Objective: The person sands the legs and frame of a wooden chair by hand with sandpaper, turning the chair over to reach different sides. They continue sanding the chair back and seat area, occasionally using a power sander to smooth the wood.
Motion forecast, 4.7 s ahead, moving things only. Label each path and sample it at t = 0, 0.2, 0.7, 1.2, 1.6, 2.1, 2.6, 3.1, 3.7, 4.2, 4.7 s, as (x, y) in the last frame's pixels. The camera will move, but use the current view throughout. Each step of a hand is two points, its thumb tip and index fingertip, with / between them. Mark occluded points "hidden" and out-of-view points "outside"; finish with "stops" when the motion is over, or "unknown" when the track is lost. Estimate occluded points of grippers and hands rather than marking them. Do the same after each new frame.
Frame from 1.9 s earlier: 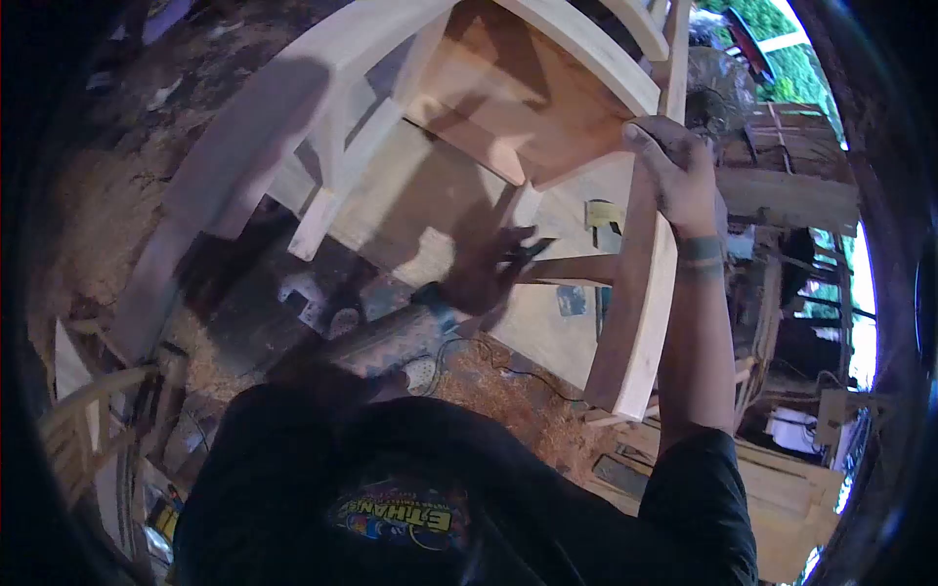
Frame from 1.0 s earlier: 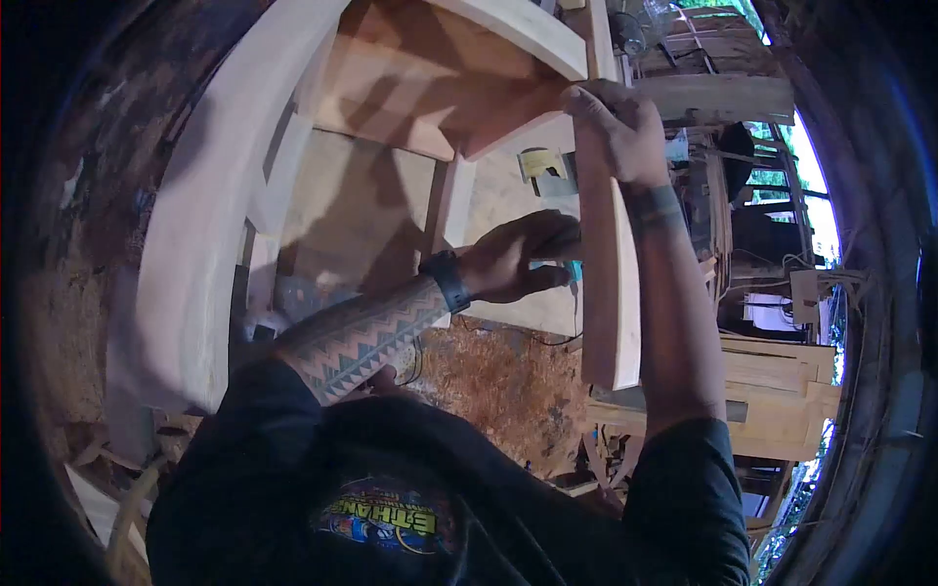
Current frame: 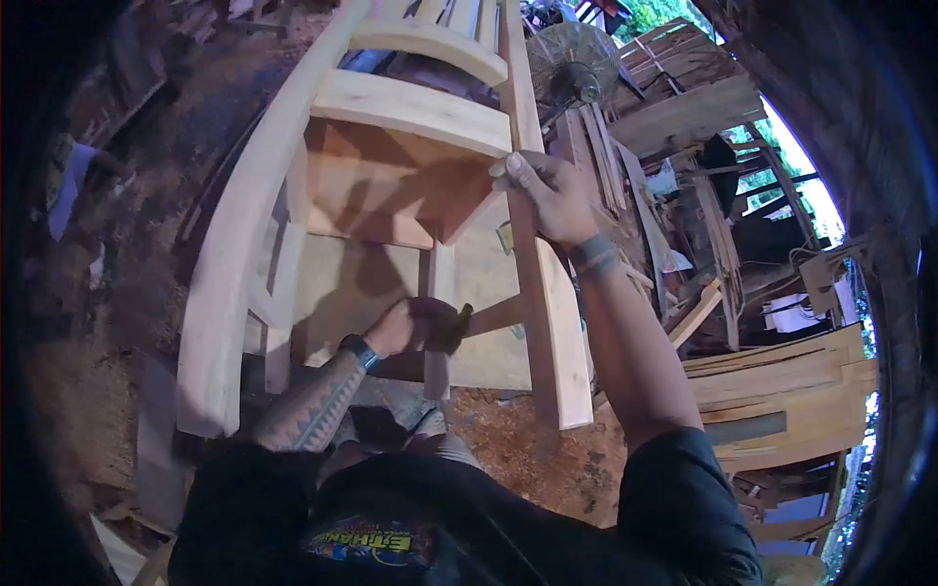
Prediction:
unfinished wooden chair: (399, 168) (405, 154) (406, 115) (406, 115) (406, 115) (410, 117) (413, 132) stops
folded yellow sandpaper: (460, 319) (419, 259) (509, 195) (544, 204) (597, 194) (579, 194) (547, 142) (537, 144) (535, 209) (541, 131) (529, 142)
left hand: (436, 322)/(448, 316) (408, 265)/(419, 252) (498, 213)/(497, 181) (531, 226)/(516, 194) (615, 261)/(591, 203) (319, 125)/(273, 104) (308, 139)/(258, 121) (312, 134)/(264, 114) (306, 141)/(254, 115) (315, 144)/(266, 116) (309, 142)/(264, 112)
right hand: (511, 159)/(499, 178) (497, 197)/(498, 182) (535, 203)/(536, 130) (555, 202)/(557, 173) (591, 230)/(582, 186) (594, 203)/(581, 171) (556, 146)/(536, 142) (558, 163)/(543, 164) (564, 201)/(535, 196) (558, 162)/(542, 155) (556, 160)/(535, 160)

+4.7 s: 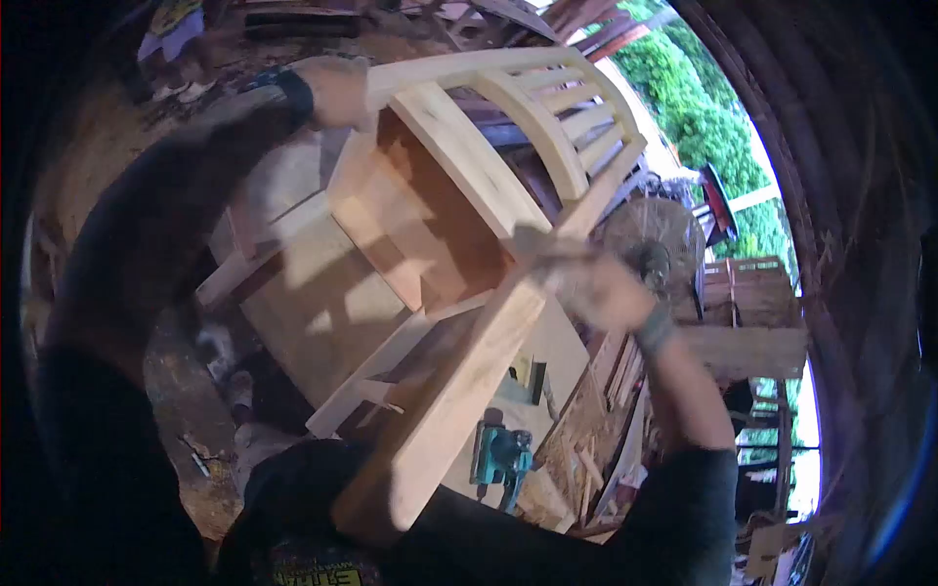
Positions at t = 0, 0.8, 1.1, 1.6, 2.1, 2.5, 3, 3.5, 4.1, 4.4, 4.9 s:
unfinished wooden chair: (454, 183) (437, 202) (433, 203) (443, 213) (439, 210) (444, 214) (441, 209) (448, 185) (462, 188) stops
folded yellow sandpaper: (539, 249) (409, 462) (360, 492) (475, 350) (422, 427) (380, 484) (474, 321) (344, 523) (579, 225) (605, 205) (583, 217)
left hand: (362, 121)/(354, 73) (339, 113)/(346, 80) (348, 101)/(349, 79) (369, 112)/(372, 98) (371, 99)/(374, 83) (361, 98)/(365, 83) (360, 100)/(363, 82) (355, 92)/(358, 77) (361, 106)/(357, 81) (374, 111)/(375, 77) (374, 110)/(379, 72)
right hand: (555, 284)/(535, 272) (462, 406)/(445, 383) (396, 492)/(376, 470) (464, 422)/(459, 363) (414, 514)/(399, 436) (370, 533)/(356, 501) (465, 359)/(457, 342) (347, 533)/(316, 508) (588, 243)/(574, 231) (604, 218)/(590, 209) (597, 231)/(584, 220)

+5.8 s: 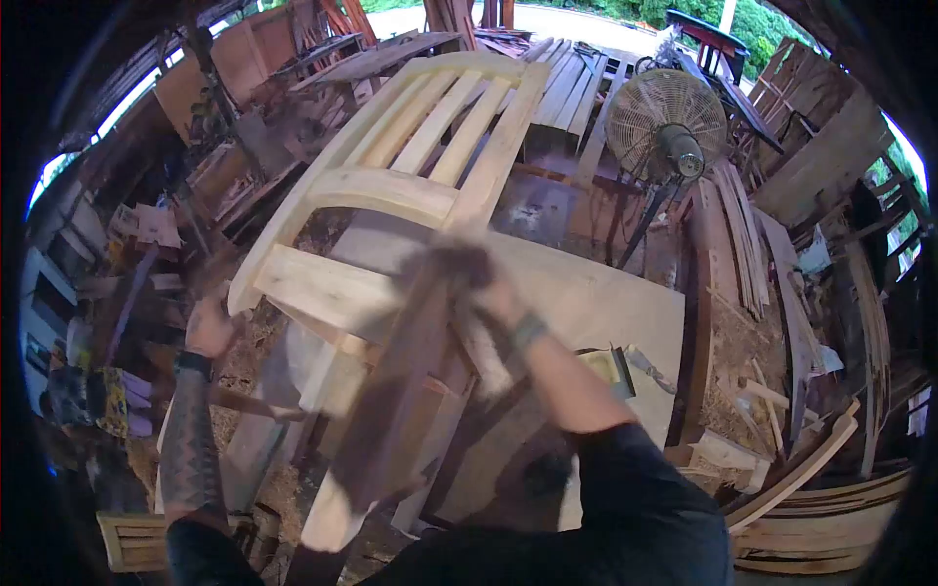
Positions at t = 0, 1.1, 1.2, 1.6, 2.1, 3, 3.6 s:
unfinished wooden chair: (344, 293) (355, 297) (352, 294) (348, 297) (339, 311) stops
folded yellow sandpaper: (457, 249) (488, 184) (450, 282) (468, 215) (438, 274) (351, 477) (395, 355)
left hand: (247, 316)/(242, 291) (244, 317)/(235, 291) (243, 317)/(231, 291) (243, 317)/(234, 291) (242, 319)/(230, 295) (239, 318)/(229, 297) (221, 367)/(206, 335)
right hand: (462, 282)/(445, 249) (492, 204)/(489, 177) (449, 284)/(439, 261) (474, 246)/(469, 214) (439, 314)/(434, 295) (363, 521)/(342, 499) (399, 382)/(388, 360)

